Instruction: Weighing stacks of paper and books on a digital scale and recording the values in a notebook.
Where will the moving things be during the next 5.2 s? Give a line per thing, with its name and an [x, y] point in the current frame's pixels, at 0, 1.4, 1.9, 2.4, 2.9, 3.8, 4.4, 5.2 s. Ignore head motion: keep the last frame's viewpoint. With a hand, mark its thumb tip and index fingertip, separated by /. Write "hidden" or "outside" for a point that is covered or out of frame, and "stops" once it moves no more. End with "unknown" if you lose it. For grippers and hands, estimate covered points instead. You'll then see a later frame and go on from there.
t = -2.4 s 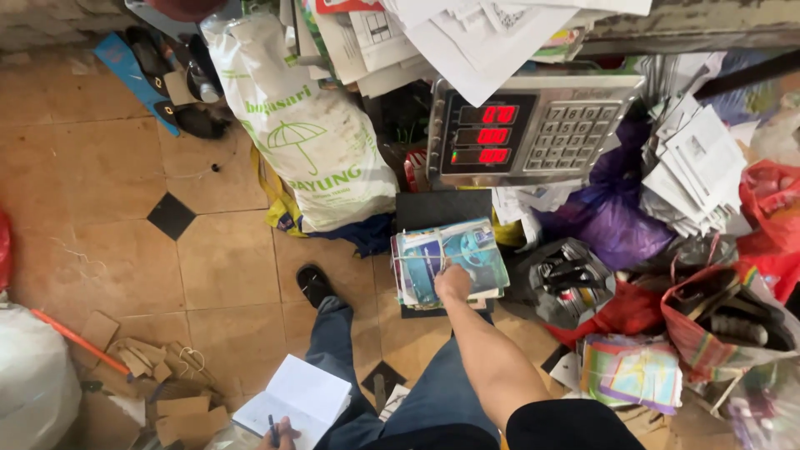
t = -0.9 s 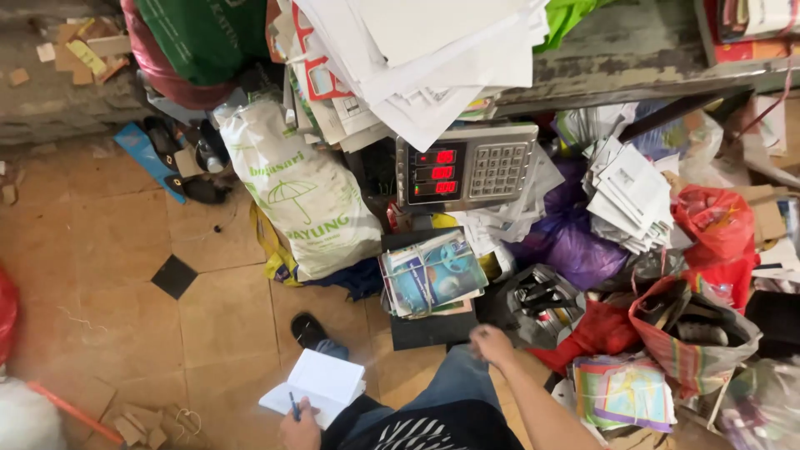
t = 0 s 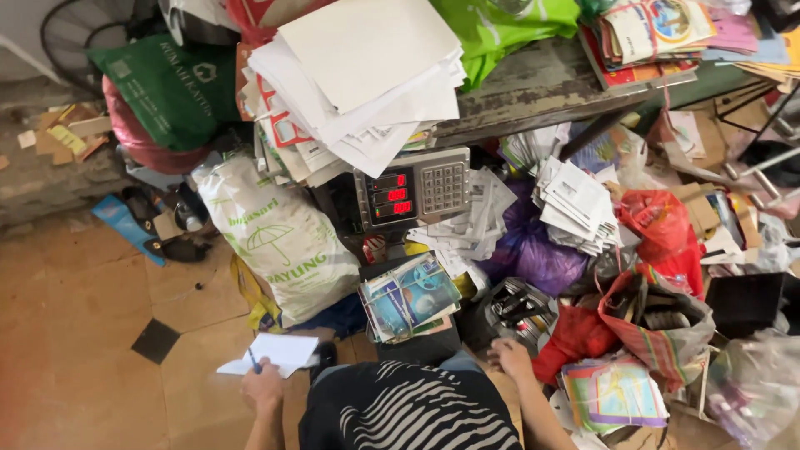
open white notebook: [271, 355] outside [270, 449] [273, 445] [273, 446] [271, 446] [273, 445] [269, 436]
blue pen: [254, 360] outside outside outside outside outside outside outside
left hand: [266, 358]/[273, 366] outside outside outside outside outside outside [265, 445]/[280, 448]
right hand: [495, 342]/[491, 342] [456, 228]/[463, 196] [456, 235]/[461, 202] [449, 238]/[451, 203] [448, 235]/[450, 203] [447, 238]/[449, 203] [447, 238]/[450, 203] [443, 238]/[440, 198]

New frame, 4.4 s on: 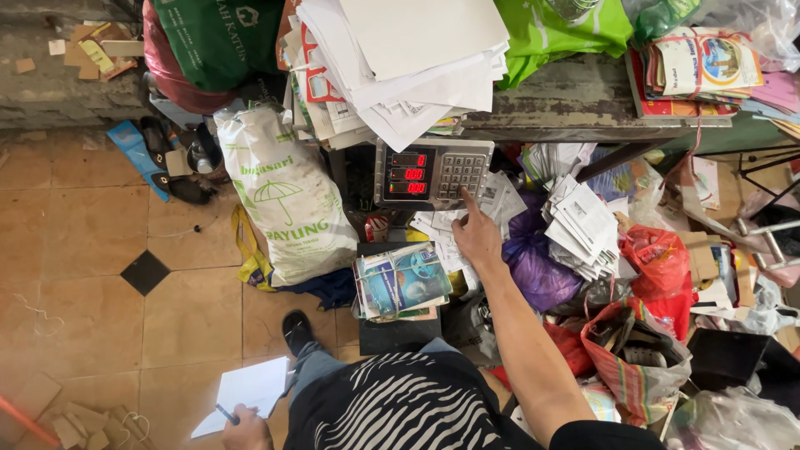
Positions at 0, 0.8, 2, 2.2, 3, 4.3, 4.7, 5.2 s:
open white notebook: [245, 394] [243, 384] [292, 281] [293, 283] [289, 281] [286, 278] [281, 281] [279, 283]
blue pen: [228, 414] [224, 400] [264, 324] [264, 324] [260, 320] [256, 319] [251, 322] [249, 324]
left hand: [239, 405]/[254, 410] [238, 392]/[251, 398] [282, 299]/[297, 316] [284, 298]/[299, 316] [279, 296]/[295, 312] [274, 296]/[292, 311] [270, 297]/[288, 314] [267, 299]/[286, 315]
right hand: [457, 222]/[466, 188] [453, 220]/[458, 180] [450, 216]/[454, 189] [456, 207]/[470, 176] [465, 204]/[485, 163] [455, 202]/[460, 161] [426, 208]/[422, 169] [417, 207]/[418, 164]

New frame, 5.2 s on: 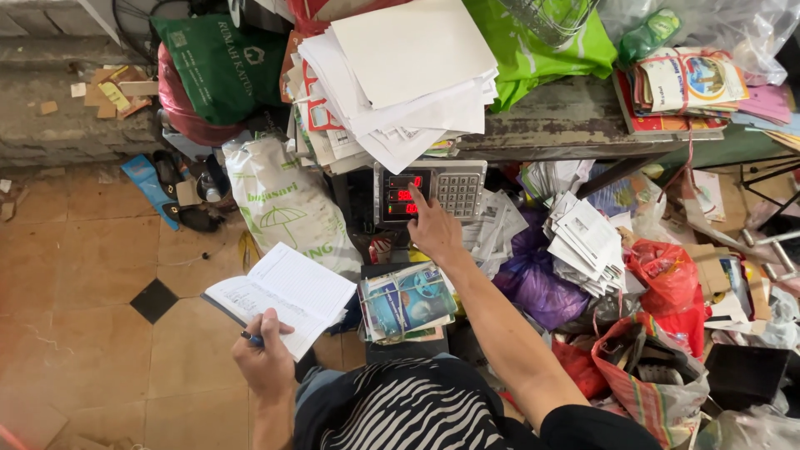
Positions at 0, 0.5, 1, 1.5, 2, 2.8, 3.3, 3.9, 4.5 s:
tied bundle of books with blue cover: [408, 302] [408, 302] [408, 302] [408, 302] [408, 302] [408, 302] [408, 302] [415, 287] [419, 295]
open white notebook: [281, 297] [277, 295] [277, 300] [276, 299] [274, 298] [274, 305] [256, 350] [237, 390] [231, 423]
blue pen: [252, 337] [248, 340] [247, 344] [246, 340] [245, 339] [246, 348] [232, 388] [199, 438] [203, 433]
left hand: [270, 313]/[288, 329] [265, 314]/[284, 330] [263, 317]/[283, 331] [260, 315]/[282, 329] [260, 313]/[281, 328] [260, 322]/[279, 336] [243, 364]/[260, 380] [217, 410]/[233, 426] [206, 448]/outside
right hand: [413, 223]/[413, 182] [483, 175]/[505, 155] [467, 209]/[469, 195] [474, 201]/[473, 203] [472, 199]/[472, 201] [471, 202]/[472, 206] [408, 315]/[414, 316] [401, 298]/[412, 285] [410, 306]/[410, 314]

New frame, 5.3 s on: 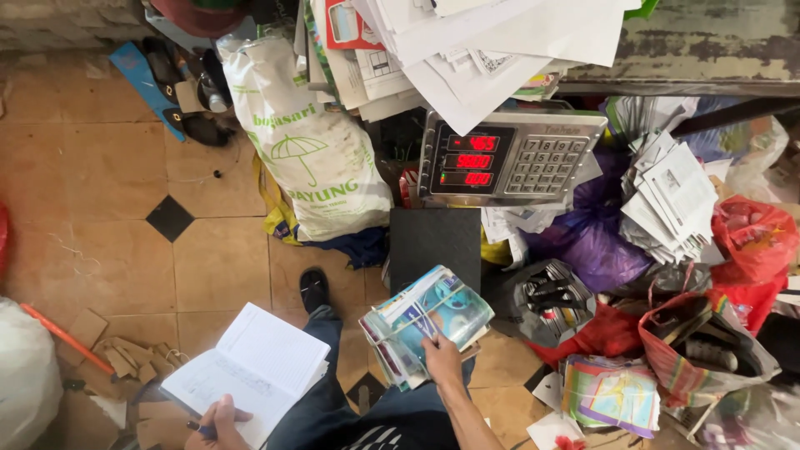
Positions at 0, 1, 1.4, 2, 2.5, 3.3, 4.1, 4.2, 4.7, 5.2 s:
tied bundle of books with blue cover: [425, 325] [427, 324] [447, 321] [479, 332] [444, 339] [361, 320] [374, 324] [378, 325] [408, 323] [434, 332]
open white notebook: [248, 373] [250, 358] [349, 332] [438, 324] [411, 320] [320, 333] [334, 330] [341, 327] [376, 317] [314, 343]
blue pen: [204, 430] [206, 411] [325, 361] [438, 332] [407, 328] [317, 340] [329, 341] [339, 338] [371, 327] [302, 368]
left hand: [221, 399]/[243, 413] [226, 382]/[246, 393] [340, 351]/[349, 361] [455, 339]/[463, 332] [426, 335]/[435, 327] [337, 343]/[343, 328] [345, 342]/[355, 331] [354, 346]/[363, 334] [385, 338]/[394, 331] [314, 362]/[328, 351]
right hand: [423, 337]/[425, 346] [426, 336]/[429, 345] [450, 342]/[448, 347] [475, 376]/[475, 372] [446, 396]/[440, 381] [539, 239]/[559, 187] [503, 255]/[506, 231] [464, 295]/[462, 282] [402, 389]/[398, 379] [439, 336]/[439, 338]

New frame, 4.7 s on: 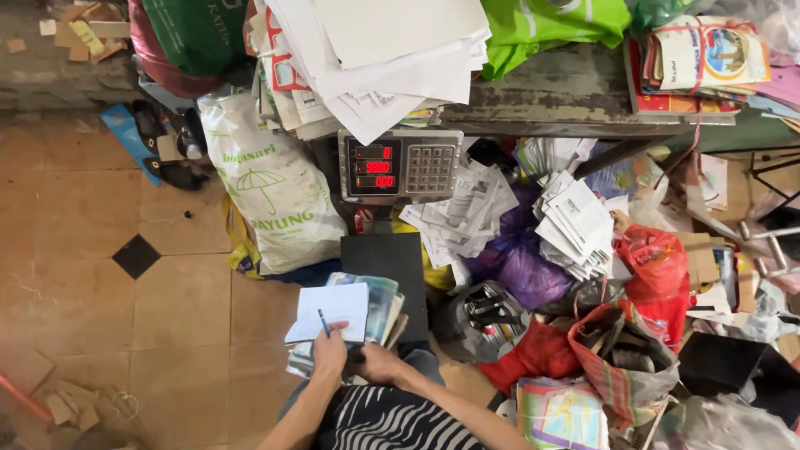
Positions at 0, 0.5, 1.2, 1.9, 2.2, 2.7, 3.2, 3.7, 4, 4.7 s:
tied bundle of books with blue cover: [359, 323] [382, 334] [385, 305] stops
open white notebook: [329, 314] [271, 330] [211, 364] [264, 326] [273, 329] [320, 335] [314, 350] [310, 386] [332, 379] [246, 328]
blue pen: [324, 323] [258, 352] [201, 390] [239, 350] [244, 351] [321, 343] [315, 362] [406, 310] [409, 347] [387, 235]
left hand: [336, 331]/[345, 327] [269, 346]/[283, 339] [220, 380]/[233, 369] [249, 346]/[269, 342] [257, 347]/[274, 345] [320, 351]/[320, 350] [318, 371]/[312, 367] [322, 403]/[319, 401] [339, 408]/[328, 380] [259, 348]/[178, 345]
right hand: [348, 371]/[346, 366] [386, 333]/[387, 338] [370, 360]/[365, 356] [446, 360]/[447, 360] [445, 351]/[444, 353] [334, 342]/[335, 327] [313, 371]/[307, 360] [432, 318]/[431, 322] [415, 358]/[410, 349] [386, 253]/[393, 245]

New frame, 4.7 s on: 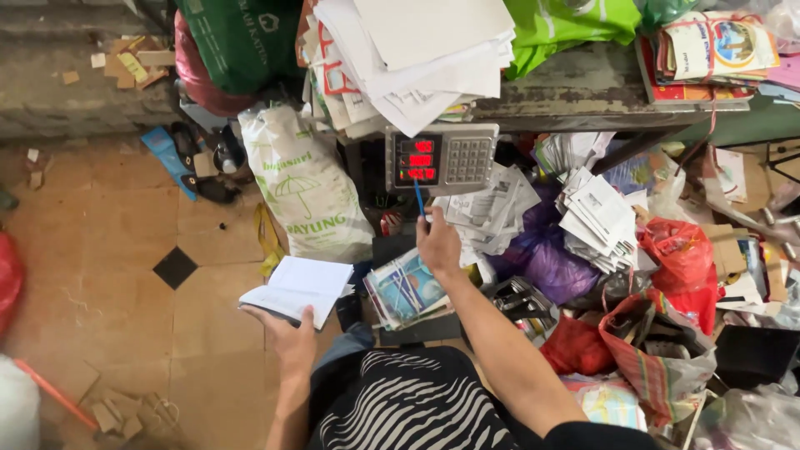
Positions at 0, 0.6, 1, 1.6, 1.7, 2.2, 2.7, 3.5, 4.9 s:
open white notebook: [298, 290] [263, 223] [286, 232] [314, 318] [314, 318] [342, 308] [390, 297] [399, 318] [404, 274]
blue pen: [420, 202] [428, 200] [391, 194] [398, 192] [397, 191] [456, 302] [504, 283] [446, 291] [500, 240]
left hand: [310, 308]/[240, 305] [274, 242]/[207, 232] [298, 254]/[230, 251] [324, 331]/[265, 343] [324, 332]/[264, 343] [344, 332]/[333, 319] [375, 319]/[350, 298] [376, 353]/[379, 320] [394, 309]/[394, 290]
right hand: [420, 218]/[426, 211] [423, 215]/[430, 212] [410, 207]/[414, 199] [416, 204]/[420, 192] [415, 201]/[419, 190] [457, 304]/[453, 300] [523, 277]/[499, 277] [432, 311]/[420, 284] [526, 233]/[515, 231]

